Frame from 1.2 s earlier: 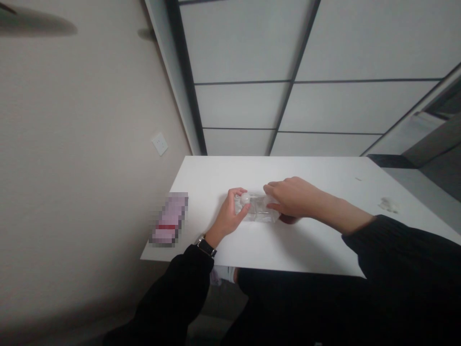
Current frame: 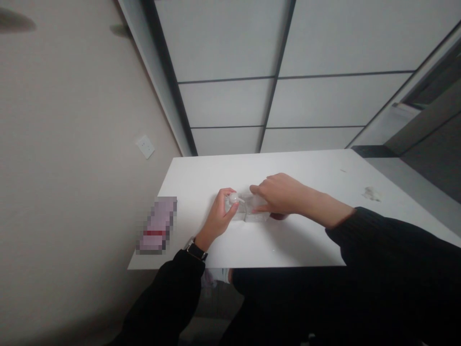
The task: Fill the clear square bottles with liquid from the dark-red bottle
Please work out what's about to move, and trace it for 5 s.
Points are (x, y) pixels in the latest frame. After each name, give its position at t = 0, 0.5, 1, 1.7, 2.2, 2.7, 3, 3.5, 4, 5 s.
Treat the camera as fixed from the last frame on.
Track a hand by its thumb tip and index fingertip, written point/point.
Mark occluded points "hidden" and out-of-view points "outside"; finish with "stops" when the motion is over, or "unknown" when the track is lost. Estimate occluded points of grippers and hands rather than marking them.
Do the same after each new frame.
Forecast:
dark-red bottle with black cap: (280, 211) (280, 211) (280, 211) (280, 211) (280, 211) (280, 211) (280, 211) (280, 198) stops
right hand: (256, 206)/(259, 196) (263, 202)/(258, 196) (256, 200)/(251, 195) (252, 200)/(248, 186) (350, 191)/(323, 184) unknown

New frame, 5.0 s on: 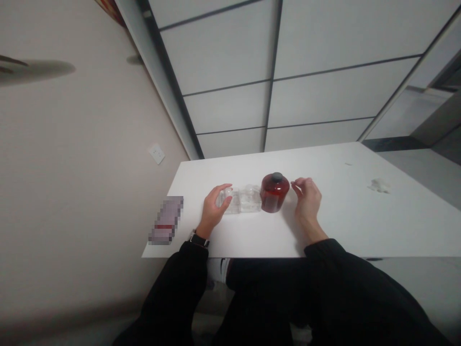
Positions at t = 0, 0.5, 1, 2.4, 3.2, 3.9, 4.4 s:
left hand: (231, 195)/(231, 187) (238, 200)/(230, 185) (241, 204)/(228, 183) stops
right hand: (312, 176)/(298, 185) (308, 176)/(306, 197) unknown

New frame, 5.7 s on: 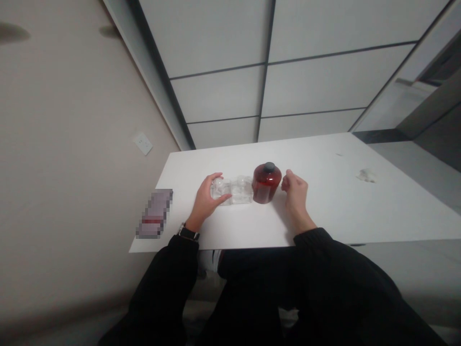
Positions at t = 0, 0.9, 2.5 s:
left hand: (231, 193)/(222, 176) (235, 199)/(223, 171) (203, 176)/(197, 196)
right hand: (288, 168)/(287, 185) (286, 168)/(287, 185) (289, 169)/(296, 189)

